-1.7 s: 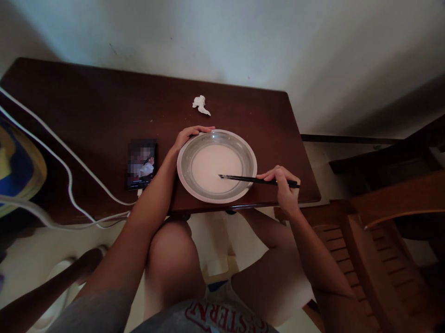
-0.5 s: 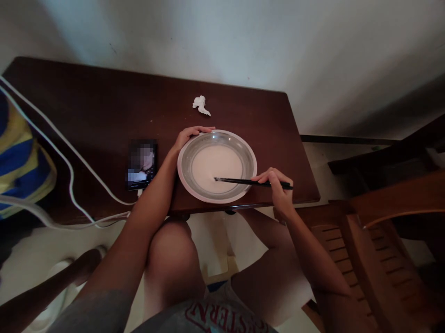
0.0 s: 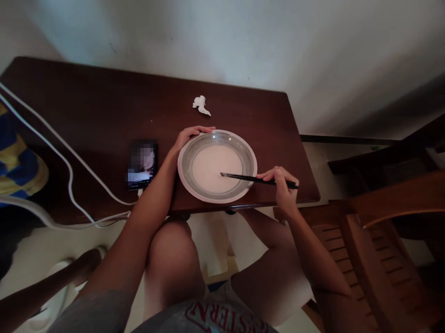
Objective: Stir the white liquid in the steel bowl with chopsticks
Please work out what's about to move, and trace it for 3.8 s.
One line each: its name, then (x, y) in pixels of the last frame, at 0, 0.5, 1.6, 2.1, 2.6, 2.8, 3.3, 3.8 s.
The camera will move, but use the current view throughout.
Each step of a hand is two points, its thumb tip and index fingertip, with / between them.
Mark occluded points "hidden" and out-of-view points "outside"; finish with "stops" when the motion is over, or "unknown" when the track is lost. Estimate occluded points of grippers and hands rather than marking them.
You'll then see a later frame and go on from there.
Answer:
pair of black chopsticks: (259, 180) (257, 177) (246, 175) (239, 175) (240, 181) (248, 173) (242, 175) (238, 179)
right hand: (276, 171)/(264, 184) (270, 171)/(260, 181) (256, 175)/(249, 179) (247, 179)/(242, 182) (254, 177)/(247, 184) (259, 173)/(251, 178) (250, 177)/(245, 181) (250, 178)/(243, 183)

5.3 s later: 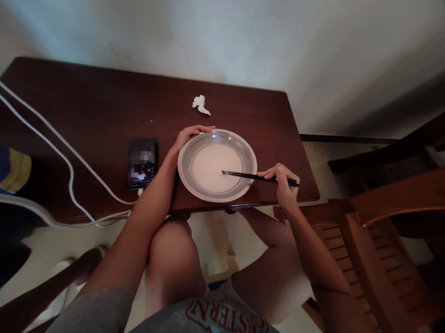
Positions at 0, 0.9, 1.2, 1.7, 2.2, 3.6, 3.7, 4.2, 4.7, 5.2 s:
pair of black chopsticks: (260, 179) (242, 173) (257, 180) (257, 175) (256, 173) (240, 178) (242, 172) (239, 176) (241, 180) (251, 180)
right hand: (277, 168)/(265, 181) (252, 174)/(245, 177) (273, 169)/(262, 182) (272, 167)/(261, 178) (271, 167)/(261, 177) (254, 174)/(247, 181) (252, 174)/(246, 177) (250, 176)/(244, 180) (255, 174)/(249, 182) (266, 170)/(257, 183)

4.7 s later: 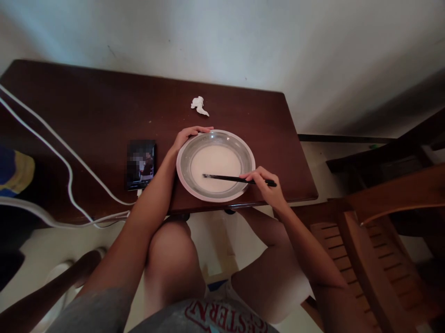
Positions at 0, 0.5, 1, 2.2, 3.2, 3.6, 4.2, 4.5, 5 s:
pair of black chopsticks: (239, 179) (248, 180) (256, 180) (245, 182) (261, 176) (246, 171) (255, 172) (244, 178) (247, 181)
right hand: (252, 173)/(246, 182) (263, 169)/(254, 182) (273, 167)/(262, 181) (258, 171)/(251, 184) (278, 166)/(267, 180) (257, 171)/(250, 176) (268, 167)/(259, 175) (259, 172)/(251, 181) (262, 172)/(254, 183)

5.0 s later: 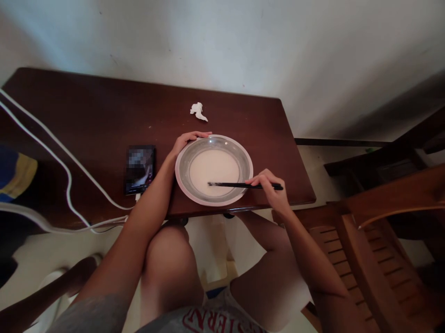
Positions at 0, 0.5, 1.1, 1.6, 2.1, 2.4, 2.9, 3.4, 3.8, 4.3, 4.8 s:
pair of black chopsticks: (245, 185) (248, 185) (240, 181) (239, 184) (255, 184) (245, 176) (240, 180) (237, 183) (252, 184) (257, 182) (251, 179)
right hand: (259, 176)/(252, 187) (263, 174)/(255, 187) (254, 177)/(247, 184) (256, 176)/(250, 187) (270, 171)/(261, 185) (255, 175)/(249, 180) (251, 178)/(245, 183) (250, 178)/(245, 186) (265, 172)/(258, 186) (272, 170)/(263, 183) (266, 172)/(257, 182)

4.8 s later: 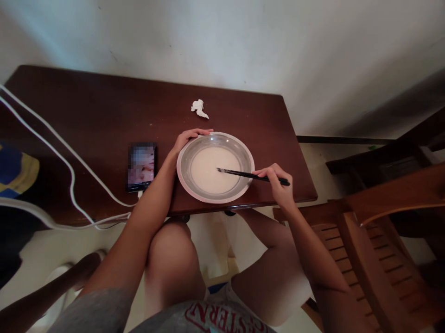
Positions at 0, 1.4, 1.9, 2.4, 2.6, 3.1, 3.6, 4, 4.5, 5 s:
pair of black chopsticks: (253, 176) (239, 180) (244, 181) (251, 181) (238, 177) (240, 181) (242, 183) (254, 180) (255, 179) (257, 177)
right hand: (267, 169)/(259, 179) (251, 177)/(245, 183) (257, 174)/(250, 184) (265, 170)/(258, 183) (249, 176)/(243, 181) (252, 175)/(246, 183) (255, 175)/(249, 185) (269, 169)/(260, 182) stops

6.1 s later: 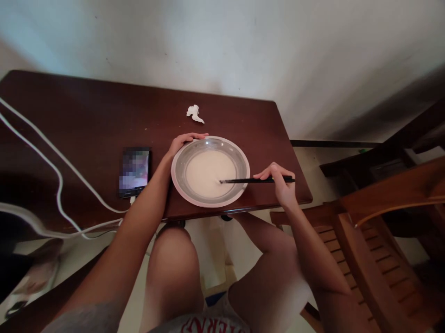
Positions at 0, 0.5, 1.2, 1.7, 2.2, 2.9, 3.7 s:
pair of black chopsticks: (257, 180) (254, 171) (236, 175) (238, 176) (246, 179) (241, 187) (249, 190)
right hand: (269, 166)/(260, 182) (267, 152)/(258, 170) (251, 166)/(244, 170) (251, 171)/(256, 171) (265, 170)/(259, 179) (259, 176)/(251, 187) (269, 180)/(256, 192)

